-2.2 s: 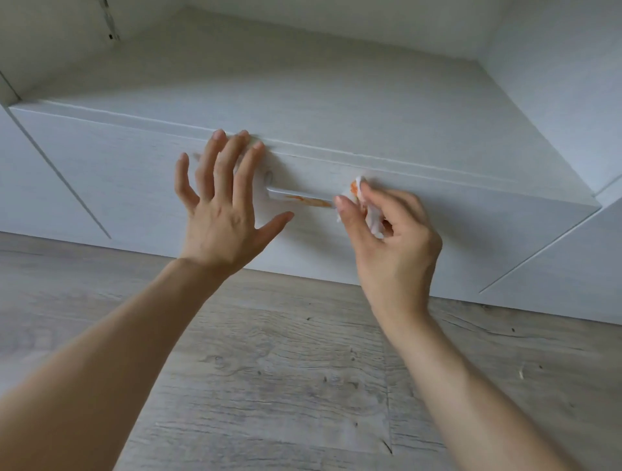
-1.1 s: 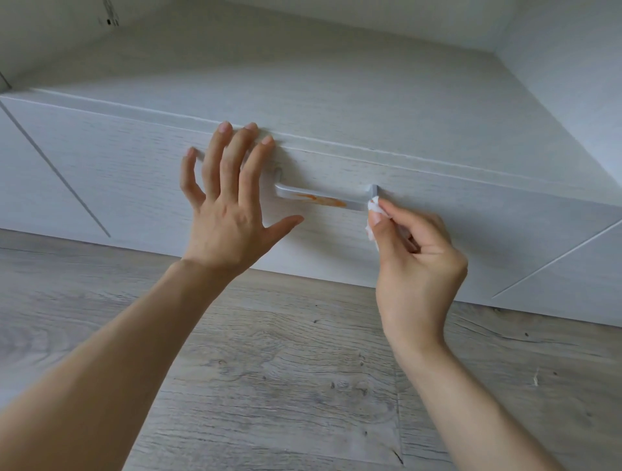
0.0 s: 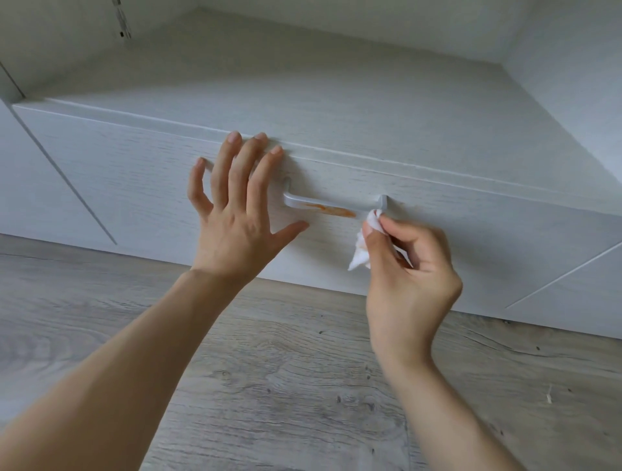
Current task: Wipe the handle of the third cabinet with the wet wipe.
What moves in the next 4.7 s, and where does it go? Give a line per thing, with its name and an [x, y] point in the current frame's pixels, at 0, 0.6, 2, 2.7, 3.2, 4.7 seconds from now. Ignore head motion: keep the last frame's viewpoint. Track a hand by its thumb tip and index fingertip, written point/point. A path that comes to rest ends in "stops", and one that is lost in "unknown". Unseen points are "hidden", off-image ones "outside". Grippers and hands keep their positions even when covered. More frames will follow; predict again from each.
stained white wet wipe: [367, 239] [367, 240] [340, 228] [336, 222] [313, 207] [337, 205]
left hand: [303, 213]/[264, 145] [297, 212]/[263, 144] [287, 215]/[263, 144] [286, 217]/[265, 143] [289, 216]/[264, 145] [284, 221]/[258, 145]
right hand: [375, 225]/[385, 220] [366, 220]/[373, 211] [341, 214]/[346, 206] [355, 213]/[345, 210] [317, 200]/[318, 194] [342, 206]/[341, 192]

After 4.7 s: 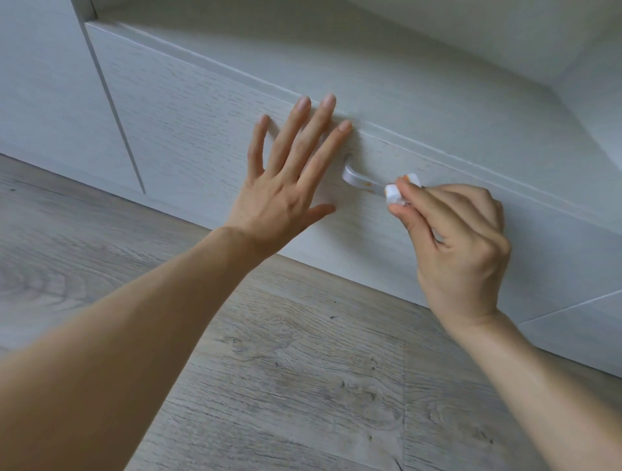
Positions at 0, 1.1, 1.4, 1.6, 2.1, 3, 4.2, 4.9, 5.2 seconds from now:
stained white wet wipe: [398, 190] [354, 170] [364, 173] [373, 178] [355, 165] [431, 205] [353, 151] hidden hidden
left hand: [326, 200]/[327, 115] [327, 209]/[312, 122] [326, 209]/[310, 122] [325, 208]/[309, 122] [325, 210]/[312, 122] [326, 211]/[312, 123] [254, 215]/[266, 125] unknown
right hand: [404, 193]/[405, 178] [366, 169]/[369, 159] [366, 171]/[369, 161] [370, 174]/[374, 169] [358, 168]/[366, 164] [428, 204]/[434, 206] [353, 146]/[351, 133] unknown

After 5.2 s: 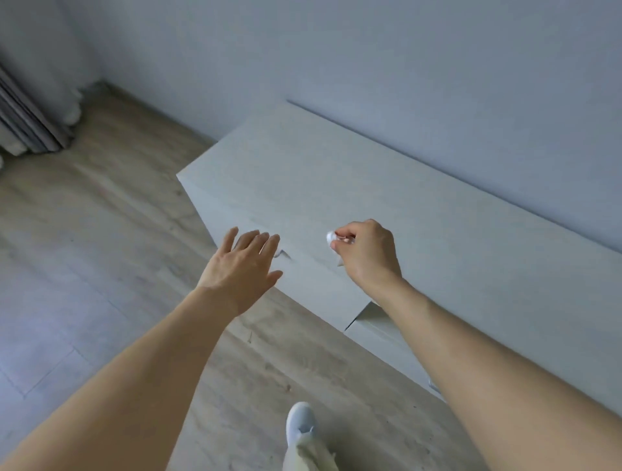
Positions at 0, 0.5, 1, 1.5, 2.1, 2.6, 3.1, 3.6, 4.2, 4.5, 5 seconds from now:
stained white wet wipe: [334, 240] [296, 172] [245, 232] [273, 265] [280, 257] [274, 259] [276, 258] [288, 260] [282, 257] [279, 260] [277, 258]
left hand: [283, 266]/[277, 226] [236, 182]/[241, 158] [202, 223]/[220, 206] [248, 250]/[238, 224] [258, 241]/[245, 220] stops
right hand: [335, 231]/[341, 243] [293, 164]/[303, 177] [246, 230]/[244, 238] [280, 258]/[277, 257] [284, 255]/[280, 255] [275, 256]/[270, 255] [278, 256]/[273, 253] [288, 264]/[288, 254] [284, 258]/[286, 253] [275, 257]/[281, 253] [278, 256]/[279, 253]

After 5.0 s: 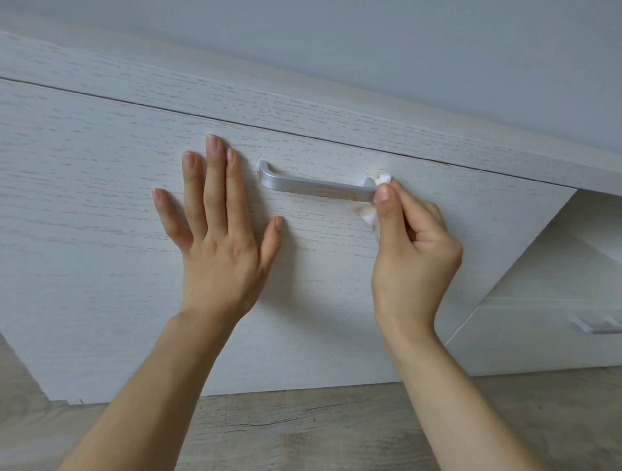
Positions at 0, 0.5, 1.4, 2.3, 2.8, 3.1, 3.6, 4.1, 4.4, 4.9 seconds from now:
stained white wet wipe: [375, 201] [380, 180] [377, 227] [378, 224] [342, 208] [355, 200] [350, 198] [375, 203] [376, 191] [375, 202]
right hand: [379, 191]/[385, 172] [385, 176]/[394, 158] [385, 195]/[383, 193] [394, 195]/[390, 190] [359, 188]/[354, 179] [369, 187]/[375, 172] [369, 188]/[362, 180] [358, 192]/[372, 178] [377, 196]/[380, 177] [363, 190]/[364, 186]

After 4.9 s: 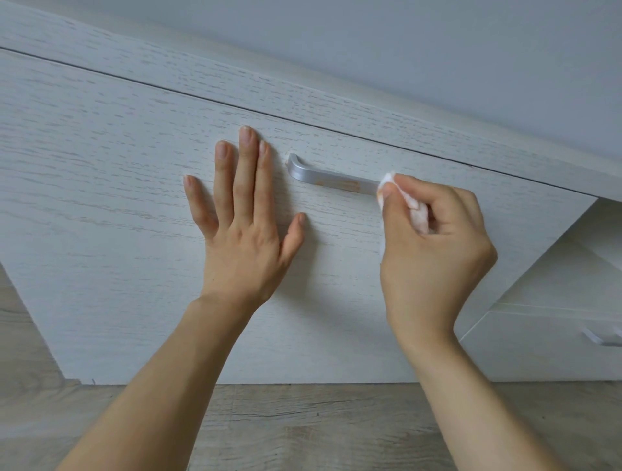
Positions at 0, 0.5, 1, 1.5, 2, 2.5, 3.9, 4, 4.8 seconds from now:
stained white wet wipe: [400, 199] [378, 210] [366, 200] [364, 192] [342, 191] [364, 200] [304, 182] [325, 192] [274, 198]
left hand: [298, 199]/[250, 136] [298, 199]/[253, 138] [297, 198]/[250, 136] [299, 200]/[252, 136] [299, 202]/[252, 138] [295, 203]/[251, 138] [288, 207]/[251, 141] [284, 208]/[251, 141] [291, 209]/[245, 143]
right hand: [389, 187]/[390, 184] [373, 194]/[378, 181] [362, 187]/[372, 173] [359, 187]/[364, 171] [346, 186]/[349, 171] [360, 184]/[366, 169] [312, 184]/[314, 168] [327, 181]/[332, 165] [280, 154]/[292, 167]

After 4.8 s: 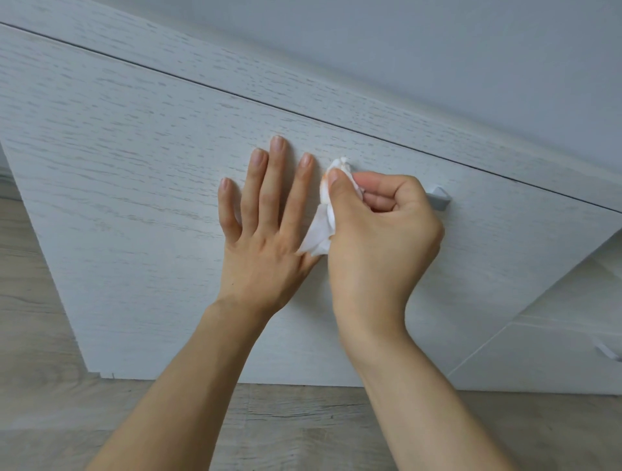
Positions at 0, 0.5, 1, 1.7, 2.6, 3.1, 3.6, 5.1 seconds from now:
stained white wet wipe: [328, 206] [435, 227] [442, 230] outside hidden hidden outside outside
left hand: [338, 216]/[296, 149] [320, 214]/[294, 152] [320, 211]/[292, 141] outside unknown
right hand: [337, 162]/[350, 176] [450, 187]/[459, 198] [456, 199]/[469, 179] outside unknown

